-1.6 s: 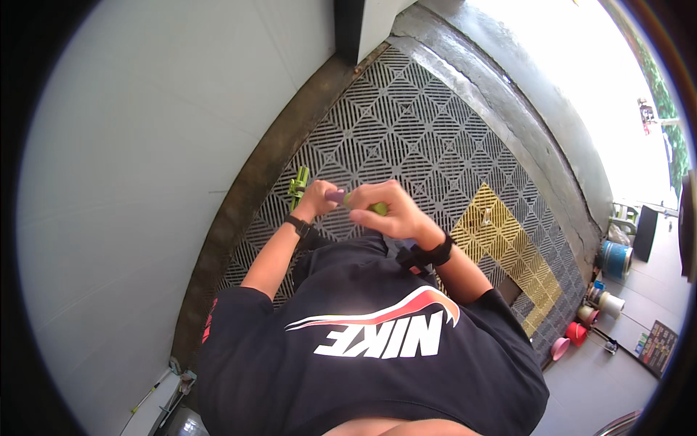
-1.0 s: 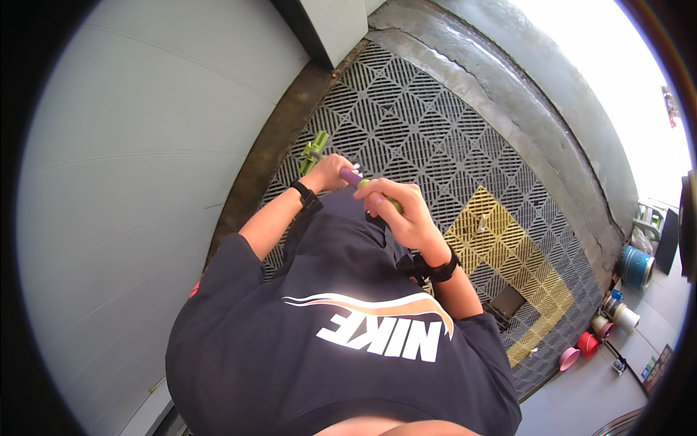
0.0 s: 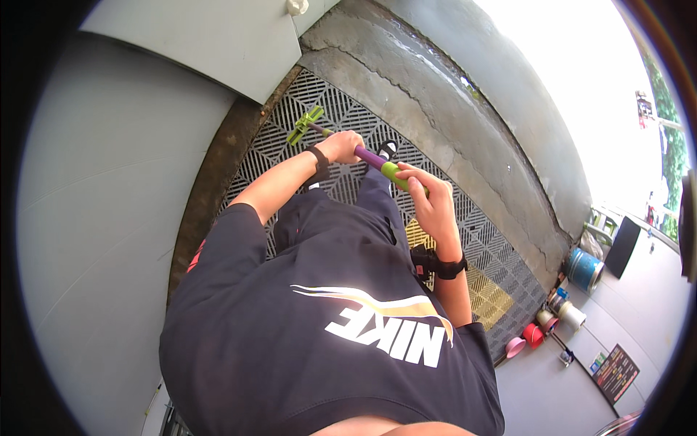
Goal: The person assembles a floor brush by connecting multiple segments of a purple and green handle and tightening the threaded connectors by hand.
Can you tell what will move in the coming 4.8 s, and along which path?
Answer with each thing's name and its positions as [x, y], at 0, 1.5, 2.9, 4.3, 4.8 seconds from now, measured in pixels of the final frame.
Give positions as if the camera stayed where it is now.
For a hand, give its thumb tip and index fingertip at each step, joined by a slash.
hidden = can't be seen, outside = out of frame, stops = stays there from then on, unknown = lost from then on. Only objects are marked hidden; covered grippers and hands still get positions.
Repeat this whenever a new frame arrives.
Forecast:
purple and green floor brush: [360, 153] [427, 152] [425, 169] [485, 224] [466, 210]
left hand: [355, 153]/[357, 150] [414, 156]/[409, 148] [433, 178]/[410, 169] [489, 227]/[468, 216] [467, 209]/[447, 200]
right hand: [410, 177]/[401, 169] [479, 186]/[470, 171] [470, 222]/[466, 205] [519, 278]/[515, 257] [504, 251]/[498, 239]

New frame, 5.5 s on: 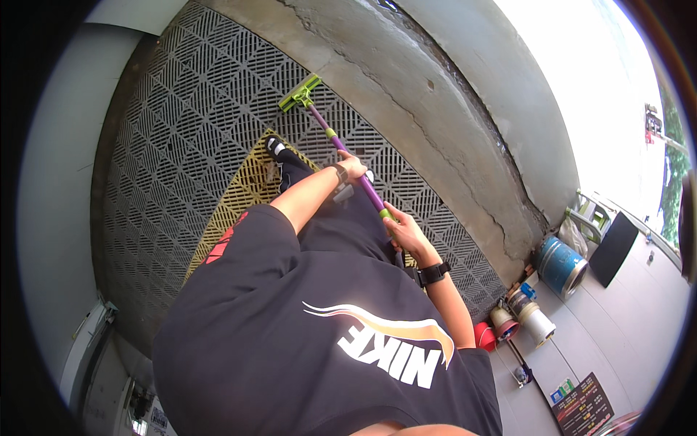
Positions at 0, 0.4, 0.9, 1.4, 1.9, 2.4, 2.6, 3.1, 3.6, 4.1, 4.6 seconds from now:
purple and green floor brush: [341, 149] [350, 150] [334, 125] [406, 186] [472, 256] [431, 226] [382, 180] [366, 172] [438, 248] [477, 271] [471, 270]
left hand: [367, 165]/[353, 155] [363, 147]/[344, 140] [366, 143]/[373, 136] [420, 202]/[426, 200] [461, 248]/[466, 245] [415, 214]/[418, 211] [390, 193]/[390, 189] [379, 190]/[381, 189] [437, 265]/[440, 264] [462, 255]/[469, 254] [453, 250]/[462, 246]
right hand: [385, 218]/[385, 200] [396, 233]/[395, 199] [368, 172]/[383, 177] [449, 247]/[457, 253] [486, 289]/[492, 290] [447, 283]/[451, 273] [429, 275]/[429, 253] [408, 239]/[412, 219] [466, 307]/[469, 293] [502, 304]/[503, 297] [493, 311]/[492, 309]

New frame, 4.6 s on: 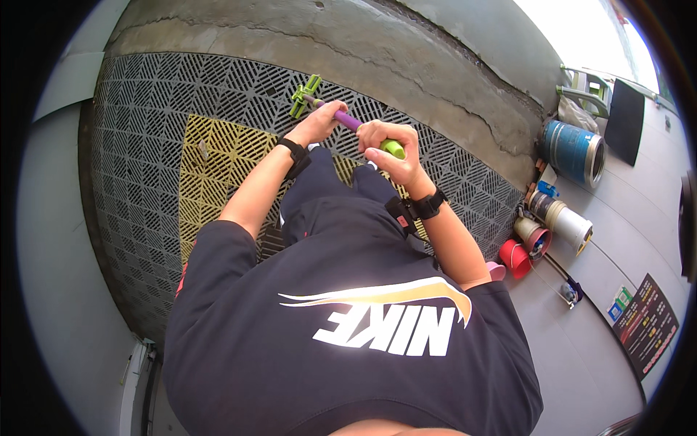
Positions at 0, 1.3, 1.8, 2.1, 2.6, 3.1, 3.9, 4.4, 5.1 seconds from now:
purple and green floor brush: [342, 117] [479, 179] [379, 138] [376, 141] [440, 175] [489, 198] [499, 200] [532, 215] [527, 213]
left hand: [340, 117]/[348, 107] [458, 166]/[459, 161] [386, 145]/[392, 139] [384, 151]/[390, 143] [434, 180]/[438, 175] [483, 203]/[487, 200] [478, 186]/[482, 182] [517, 207]/[519, 204] [503, 198]/[507, 195]
right hand: [372, 148]/[378, 149] [525, 219]/[521, 221] [453, 196]/[446, 178] [440, 188]/[436, 174] [487, 221]/[484, 210] [528, 244]/[525, 235] [531, 228]/[528, 226] [560, 241]/[557, 240] [548, 242]/[548, 239]

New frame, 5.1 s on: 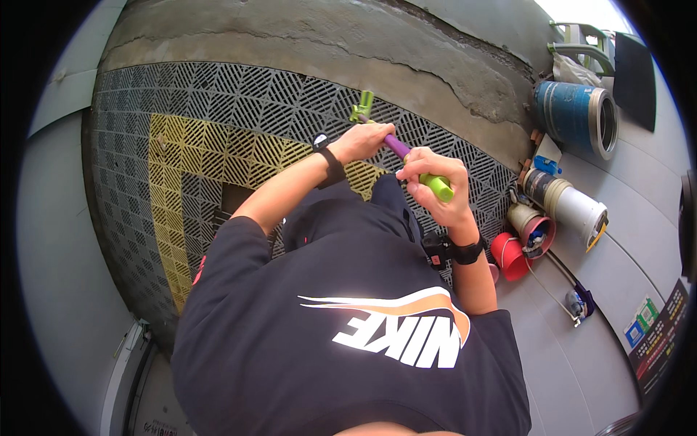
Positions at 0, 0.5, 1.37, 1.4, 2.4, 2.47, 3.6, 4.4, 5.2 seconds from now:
purple and green floor brush: [393, 142] [298, 116] [404, 153] [411, 156] [459, 189] [458, 189] [544, 261] [556, 250] [565, 241]
left hand: [380, 135]/[384, 129] [294, 114]/[297, 110] [422, 165]/[421, 162] [429, 169]/[428, 166] [441, 172]/[443, 167] [441, 174]/[443, 169] [527, 250]/[531, 247] [535, 247]/[540, 244] [550, 238]/[553, 233]
right hand: [416, 182]/[408, 173] [346, 154]/[346, 132] [473, 219]/[477, 202] [478, 224]/[483, 208] [491, 230]/[493, 226] [489, 234]/[491, 230] [560, 282]/[558, 281] [566, 261]/[564, 267] [564, 246]/[565, 243]

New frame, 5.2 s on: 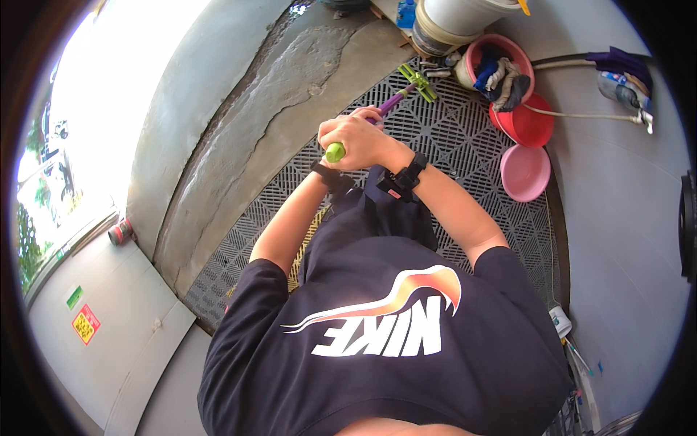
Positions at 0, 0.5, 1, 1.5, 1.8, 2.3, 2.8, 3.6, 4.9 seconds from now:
purple and green floor brush: [386, 108] [347, 133] [241, 231] [222, 256] [237, 248] [344, 157] [340, 161] [208, 263] [202, 295]
left hand: [380, 130]/[375, 119] [352, 153]/[349, 142] [253, 235]/[248, 228] [242, 252]/[239, 244] [264, 248]/[262, 236] [346, 172]/[348, 161] [337, 175]/[337, 168] [225, 255]/[221, 246] [212, 280]/[212, 280]
right hand: [330, 161]/[335, 149] [296, 199]/[305, 180] [220, 278]/[225, 264] [212, 277]/[216, 272] [226, 273]/[232, 268] [302, 214]/[304, 204] [296, 208]/[302, 197] [200, 279]/[202, 275] [198, 318]/[196, 313]

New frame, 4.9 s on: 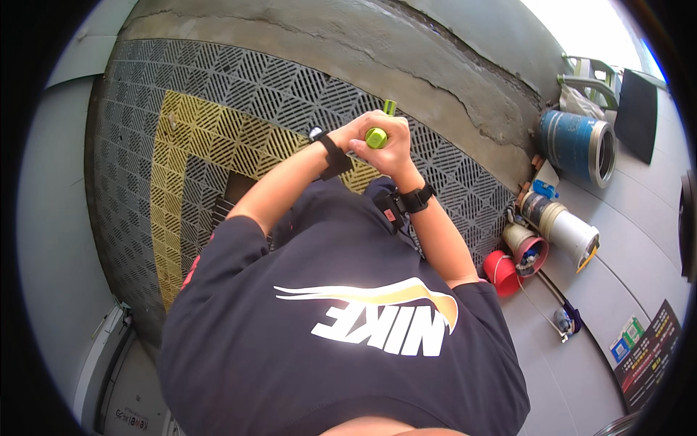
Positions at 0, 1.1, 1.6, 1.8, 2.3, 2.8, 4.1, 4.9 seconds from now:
purple and green floor brush: [381, 125] [415, 149] [296, 84] [268, 76] [283, 78] [323, 103] [422, 186] [505, 283]
left hand: [388, 127]/[388, 128] [419, 154]/[416, 149] [332, 95]/[335, 82] [314, 93]/[315, 84] [307, 96]/[321, 84] [345, 117]/[352, 110] [420, 189]/[425, 183] [492, 278]/[493, 272]
right hand: [349, 139]/[362, 130] [409, 175]/[423, 166] [320, 80]/[303, 110] [314, 71]/[300, 105] [351, 60]/[327, 90] [390, 110]/[380, 130] [423, 224]/[426, 215] [504, 302]/[505, 303]

